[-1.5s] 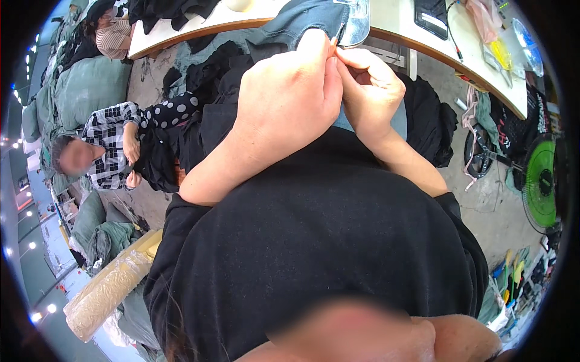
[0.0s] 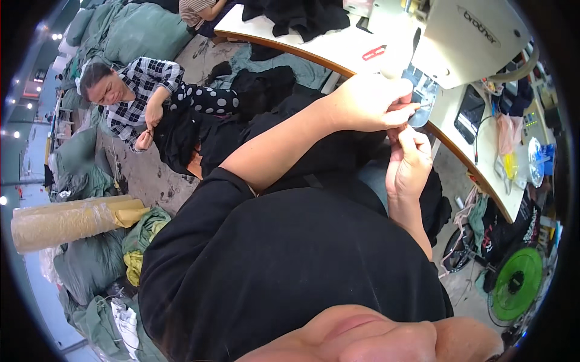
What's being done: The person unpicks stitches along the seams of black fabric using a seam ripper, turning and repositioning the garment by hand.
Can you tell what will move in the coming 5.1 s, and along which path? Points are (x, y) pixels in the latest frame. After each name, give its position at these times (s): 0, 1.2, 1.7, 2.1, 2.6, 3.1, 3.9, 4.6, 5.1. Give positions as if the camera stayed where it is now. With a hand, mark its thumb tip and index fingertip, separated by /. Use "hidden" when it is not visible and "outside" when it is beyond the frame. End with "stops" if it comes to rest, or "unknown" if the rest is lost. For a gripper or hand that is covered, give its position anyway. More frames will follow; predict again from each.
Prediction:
black garment: (313, 158) (253, 143) (250, 140) (247, 153) (292, 138) (320, 144) (314, 139) (356, 134) (352, 134)
orange-handled seam ripper: (412, 107) hidden hidden hidden (221, 114) (331, 79) (334, 68) (386, 59) hidden
left hand: (409, 113)/(399, 103) (192, 103)/(186, 99) (177, 113)/(173, 110) (194, 133)/(195, 124) (235, 136)/(254, 123) (340, 101)/(357, 105) (355, 86)/(361, 82) (409, 75)/(419, 56) (412, 65)/(418, 65)
right hand: (403, 134)/(406, 131) (340, 154)/(346, 127) (377, 183)/(380, 174) (343, 121)/(348, 132) (327, 120)/(325, 111) (400, 174)/(400, 180) (394, 142)/(398, 135) (417, 132)/(421, 126) (407, 133)/(412, 118)

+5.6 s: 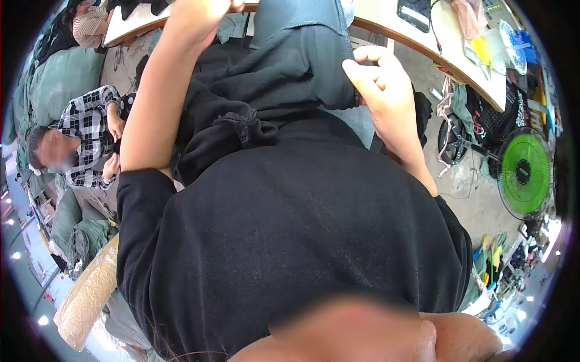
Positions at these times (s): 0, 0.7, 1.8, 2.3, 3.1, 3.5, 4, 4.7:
black garment: (267, 81) (212, 85) (250, 80) (244, 83) (275, 132) (276, 132) (279, 131) (256, 136)
orange-handled seam ripper: hidden (276, 87) (270, 105) (272, 102) (283, 76) (280, 80) (283, 79) (306, 39)
left hand: outside (262, 96)/(273, 97) (264, 117)/(266, 104) (271, 118)/(273, 102) (279, 88)/(283, 74) (278, 93)/(280, 81) (280, 92)/(283, 81) (307, 56)/(301, 45)
right hand: (353, 66)/(357, 61) (291, 106)/(289, 105) (287, 100)/(282, 97) (283, 99)/(279, 96) (288, 96)/(288, 88) (287, 98)/(289, 87) (288, 98)/(292, 89) (286, 100)/(290, 94)

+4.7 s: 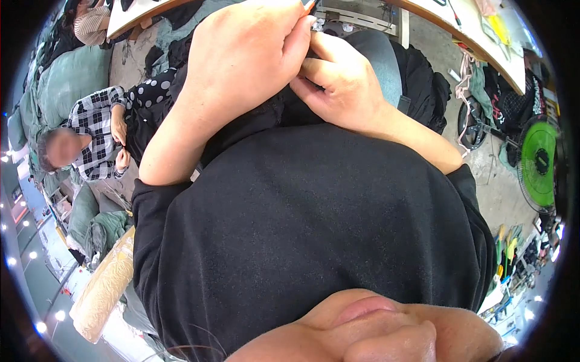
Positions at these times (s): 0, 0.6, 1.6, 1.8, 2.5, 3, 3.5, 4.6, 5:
black garment: (263, 116) (261, 103) (282, 70) (281, 76) (301, 68) (308, 62) (294, 72) (322, 59) (330, 57)
orange-handled seam ripper: (309, 6) hidden outside (264, 12) (288, 42) (292, 36) (287, 32) (312, 37) (320, 36)
left hand: (312, 24)/(305, 14) outside (264, 8)/outside (268, 16)/(275, 6) (274, 42)/(312, 16) (279, 38)/(306, 11) (265, 32)/(291, 23) (302, 40)/(324, 14) (310, 35)/(329, 11)
right hand: (294, 75)/(298, 68) (296, 77)/(296, 69) outside (352, 3)/outside (351, 20)/(332, 12) (342, 25)/(324, 21) (311, 43)/(308, 31) (350, 32)/(342, 19) (351, 34)/(346, 21)

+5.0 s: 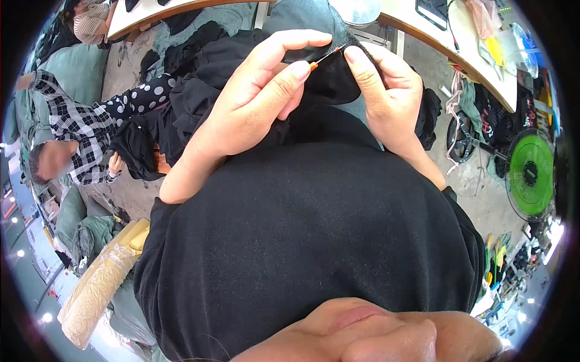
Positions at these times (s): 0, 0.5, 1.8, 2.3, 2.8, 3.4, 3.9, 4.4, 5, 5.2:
black garment: (322, 86) (315, 89) (306, 113) (194, 72) (187, 83) (179, 91) (175, 91) (178, 86) (182, 84) (184, 83)
orange-handled seam ripper: (314, 66) (304, 69) (306, 66) (271, 81) (264, 84) (262, 88) (259, 84) (263, 79) (270, 73) (275, 70)
left hand: (302, 66)/(324, 38) (292, 69)/(314, 42) (293, 64)/(306, 52) (252, 82)/(287, 43) (248, 86)/(278, 52) (246, 91)/(273, 54) (243, 86)/(269, 51) (248, 81)/(274, 45) (254, 77)/(278, 43) (261, 73)/(281, 45)
right hand: (346, 63)/(341, 48) (338, 64)/(333, 51) (314, 83)/(311, 69) (297, 72)/(289, 59) (306, 81)/(303, 75) (295, 83)/(296, 78) (291, 83)/(290, 75) (292, 81)/(292, 74) (294, 79)/(294, 74) (294, 78)/(298, 77)

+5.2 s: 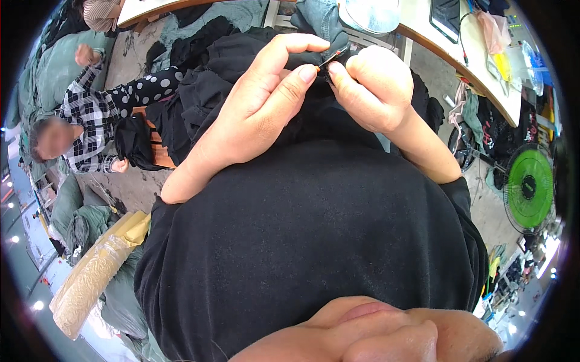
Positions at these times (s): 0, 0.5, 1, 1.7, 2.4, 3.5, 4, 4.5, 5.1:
black garment: (222, 68) (320, 77) (309, 97) (296, 84) (310, 76) (306, 81) (280, 99) (279, 103) (352, 73)
orange-handled seam ripper: (318, 68) (295, 45) (312, 28) (306, 5) (366, 24) (370, 19) (345, 18) (312, 18) (292, 4)
left hand: (307, 69)/(325, 45) (286, 30)/(322, 22) (346, 41)/(338, 38) (339, 18)/(342, 10) (352, 15)/(384, 5) (371, 6)/(406, 4) (323, 17)/outside (343, 42)/(329, 17) (323, 9)/outside
right hand: (332, 78)/(338, 77) (328, 103)/(347, 111) (411, 46)/(410, 29) (385, 20)/(389, 13) outside outside outside (331, 71)/(337, 54) (440, 69)/(435, 58)

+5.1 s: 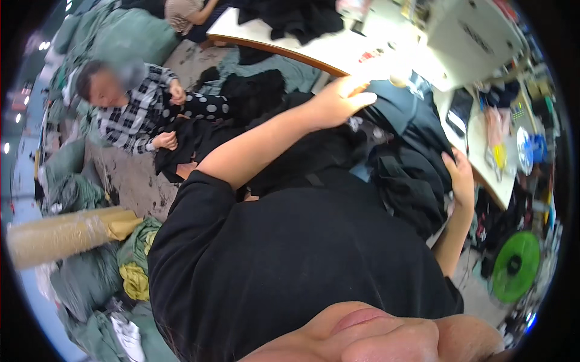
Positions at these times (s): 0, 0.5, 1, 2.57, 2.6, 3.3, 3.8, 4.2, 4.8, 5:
black garment: (381, 149) (359, 142) (352, 147) (336, 150) (335, 150) (329, 140) (302, 143) (302, 143) (306, 141) (307, 140)
orange-handled seam ripper: (359, 90) (356, 89) (345, 95) (341, 106) (341, 105) (304, 140) (300, 168) (304, 167) (309, 166) (310, 166)
left hand: (379, 100)/(380, 81) (372, 100)/(381, 102) (358, 101)/(359, 102) (361, 104)/(361, 103) (359, 104)/(359, 102) (297, 147)/(303, 144) (294, 174)/(294, 168) (299, 172)/(300, 166) (307, 171)/(306, 166) (306, 172)/(305, 166)
right hand: (444, 155)/(441, 147) (387, 143)/(387, 137) (387, 157)/(386, 155) (363, 147)/(366, 153) (362, 147)/(365, 154) (318, 165)/(321, 164) (315, 165)/(314, 160) (317, 167)/(316, 162) (321, 166)/(318, 161) (321, 166)/(319, 161)

